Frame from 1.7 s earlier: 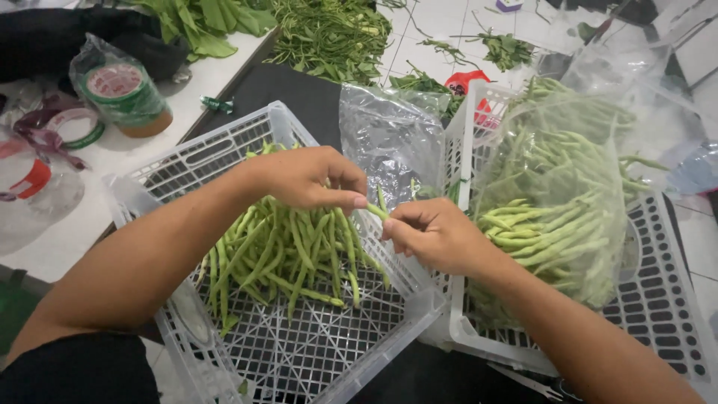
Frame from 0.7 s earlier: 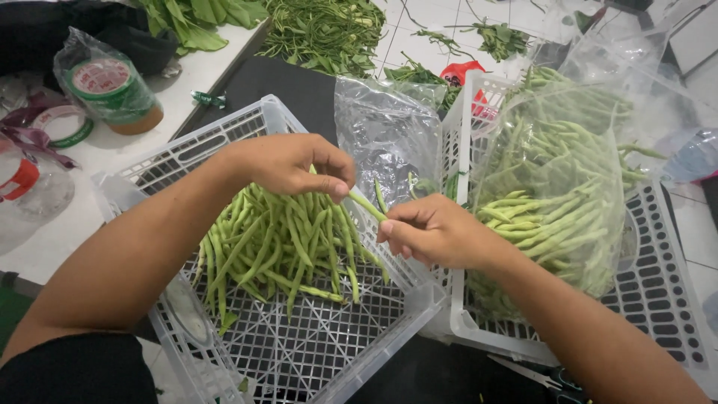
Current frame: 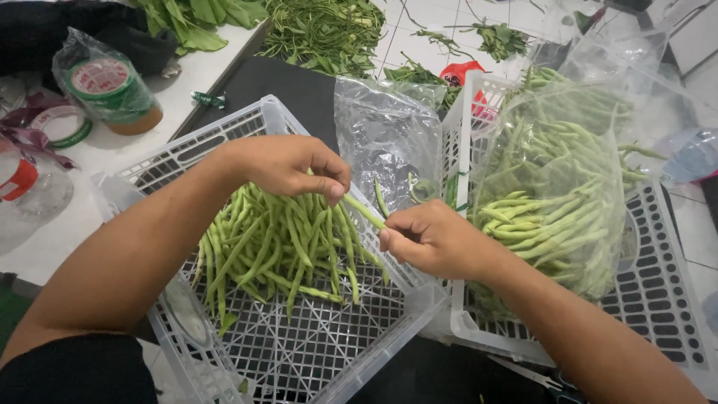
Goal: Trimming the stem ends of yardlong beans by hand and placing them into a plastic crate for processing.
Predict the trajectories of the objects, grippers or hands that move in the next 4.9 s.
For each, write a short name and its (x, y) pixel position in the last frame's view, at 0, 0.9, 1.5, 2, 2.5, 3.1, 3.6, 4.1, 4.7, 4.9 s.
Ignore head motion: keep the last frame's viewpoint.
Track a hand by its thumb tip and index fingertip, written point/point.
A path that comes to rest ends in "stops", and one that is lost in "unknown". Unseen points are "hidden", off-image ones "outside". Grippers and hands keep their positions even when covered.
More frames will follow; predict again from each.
light green bean pod: (358, 206) (356, 208) (317, 246) hidden hidden hidden hidden hidden hidden hidden
curved green bean pod: (381, 201) (381, 201) (381, 201) (381, 201) hidden hidden hidden (376, 180) (375, 181) (374, 189)
left hand: (349, 193)/(341, 204) (340, 202)/(337, 211) (298, 241)/(307, 241) (313, 200)/(323, 209) (315, 182)/(312, 201) (320, 183)/(323, 200) (377, 187)/(389, 168) (380, 184)/(368, 181) (376, 185)/(386, 177) (376, 190)/(385, 184)
right hand: (384, 233)/(389, 256) (380, 233)/(388, 256) (413, 196)/(402, 197) (415, 224)/(404, 230) (386, 204)/(395, 205) (378, 206)/(391, 202) (390, 208)/(381, 194) (382, 189)/(380, 184) (391, 170)/(407, 213) (390, 172)/(410, 216)

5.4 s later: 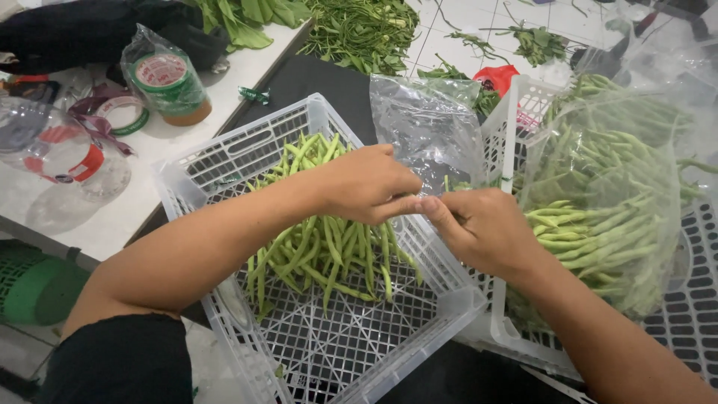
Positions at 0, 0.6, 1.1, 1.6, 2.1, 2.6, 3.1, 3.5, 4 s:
curved green bean pod: (427, 188) (424, 188) (426, 188) (435, 185) (431, 186) (431, 188) (427, 203) stops
left hand: (428, 208)/(396, 206) (409, 153)/(361, 197) (413, 162)/(379, 198) (418, 176)/(403, 174) (417, 179)/(409, 171) (417, 183)/(411, 172) (419, 191)/(417, 185) (420, 192)/(414, 190) (419, 191)/(411, 196)
right hand: (426, 193)/(453, 237) (431, 211)/(456, 227) (426, 206)/(452, 230) (430, 197)/(456, 231) (426, 201)/(422, 218) (425, 202)/(430, 218) (417, 211)/(431, 229) (415, 212)/(438, 230) (415, 207)/(438, 229)

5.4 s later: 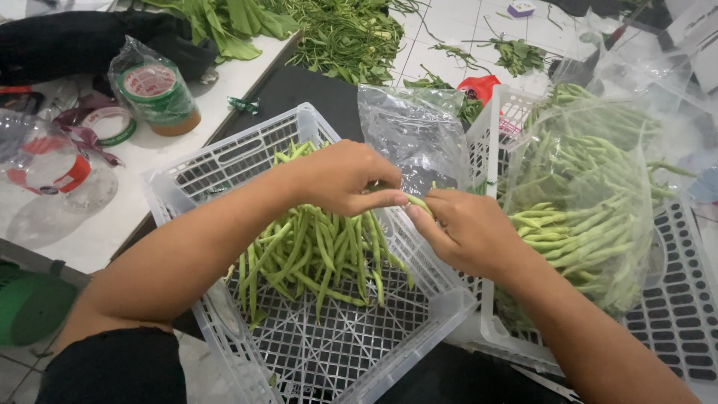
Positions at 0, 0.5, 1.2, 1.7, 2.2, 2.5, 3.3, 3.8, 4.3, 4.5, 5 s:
curved green bean pod: (416, 202) (412, 195) (412, 202) (413, 205) (414, 201) (411, 197) (416, 207) (422, 212) stops
left hand: (404, 197)/(390, 201) (400, 193)/(392, 205) (407, 199)/(407, 205) (408, 201)/(415, 210) (403, 202)/(411, 206) (397, 187)/(408, 189) (398, 197)/(406, 201) (402, 203)/(409, 209) (405, 207)/(411, 214) (402, 206)/(410, 210) (398, 207)/(404, 212)
right hand: (412, 209)/(432, 235) (421, 204)/(428, 216) (421, 215)/(430, 224) (420, 213)/(420, 223) (419, 210)/(424, 217) (418, 209)/(422, 211) (418, 212)/(423, 215) (418, 216)/(422, 218) (415, 218)/(419, 220) (412, 214)/(417, 217) (409, 220)/(410, 218)

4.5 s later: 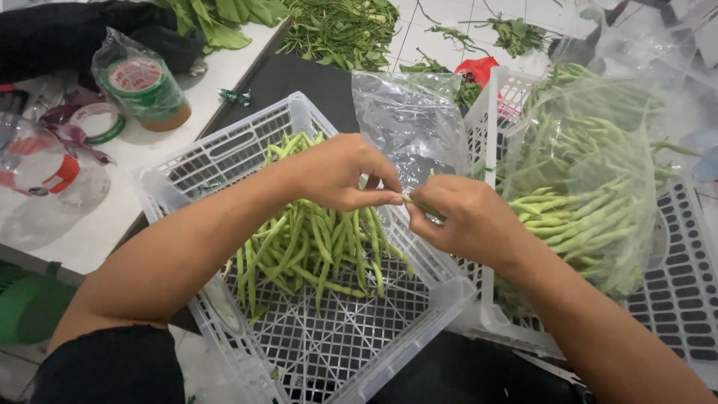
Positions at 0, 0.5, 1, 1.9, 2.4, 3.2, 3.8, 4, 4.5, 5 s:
curved green bean pod: (423, 206) (419, 207) (410, 207) (422, 220) (426, 218) (404, 203) (408, 204) (408, 205) (409, 203) (400, 189)
left hand: (400, 198)/(408, 202) (396, 199)/(402, 204) (400, 202)/(401, 206) (402, 210)/(401, 208) (407, 211)/(401, 211) (395, 193)/(398, 203) (404, 198)/(409, 205) (407, 201)/(411, 212) (404, 197)/(415, 203) (405, 190)/(415, 193)
right hand: (410, 206)/(416, 209) (408, 211)/(409, 210) (406, 212)/(405, 211) (400, 219)/(404, 220) (405, 212)/(408, 215) (409, 212)/(405, 209) (408, 211)/(412, 218) (406, 215)/(416, 223) (411, 211)/(411, 214) (412, 204)/(410, 212)

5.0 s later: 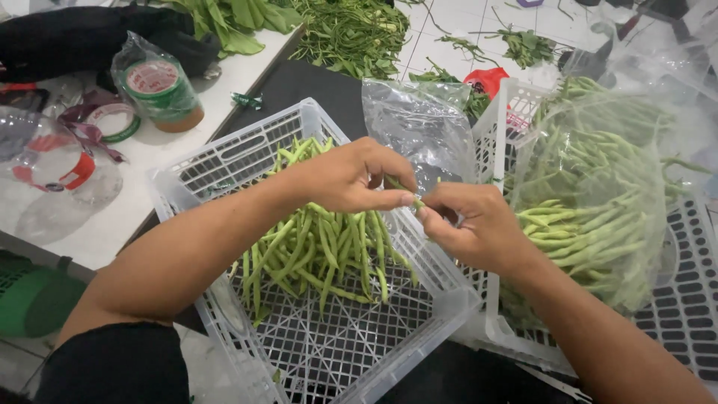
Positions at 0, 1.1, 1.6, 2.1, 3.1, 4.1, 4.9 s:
curved green bean pod: (408, 195) (400, 175) (383, 198) (310, 223) hidden hidden hidden
empty clear plastic bag: (420, 135) (420, 135) (420, 135) (420, 135) (421, 135) (379, 138) (133, 266)
left hand: (414, 196)/(423, 200) (409, 183)/(404, 178) (371, 199)/(368, 194) (303, 229)/(293, 227) (415, 197)/(410, 174) (330, 101)/(294, 122) (18, 320)/(46, 299)
right hand: (419, 211)/(417, 219) (423, 196)/(428, 179) (417, 215)/(417, 196) (440, 195)/(438, 175) (442, 202)/(443, 192) (425, 153)/(443, 92) (344, 198)/(366, 181)

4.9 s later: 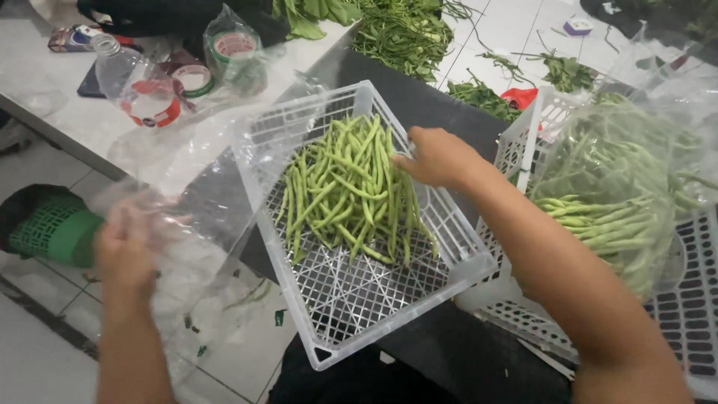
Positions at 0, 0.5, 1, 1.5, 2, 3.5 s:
empty clear plastic bag: (208, 191) (250, 174) (220, 182) (202, 198) (188, 224) (191, 222)
white plastic crate with loose beans: (359, 215) (411, 163) (401, 152) stops
left hand: (135, 205)/(153, 195) (157, 208)/(165, 181) (91, 227)/(115, 200) (90, 235)/(110, 215) (60, 225)/(50, 178) (242, 214)/(218, 186)
right hand: (392, 157)/(411, 148) (488, 145)/(495, 134) (330, 79)/(355, 87) (352, 113)/(354, 119) (250, 67)/(264, 86) (180, 153)/(222, 137)

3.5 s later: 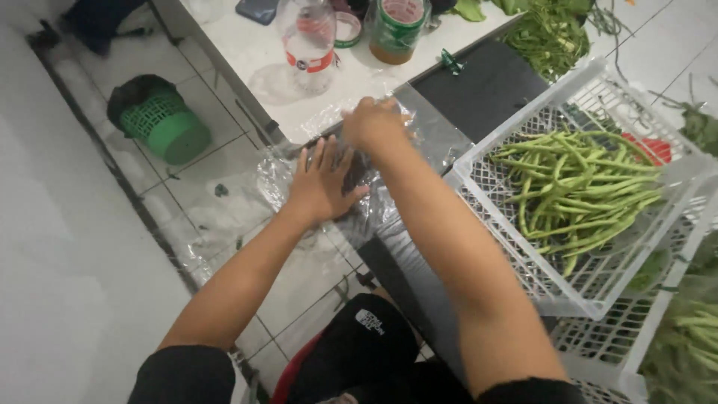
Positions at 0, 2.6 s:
empty clear plastic bag: (331, 185) (435, 175)
left hand: (369, 189)/(351, 151) outside/(678, 232)

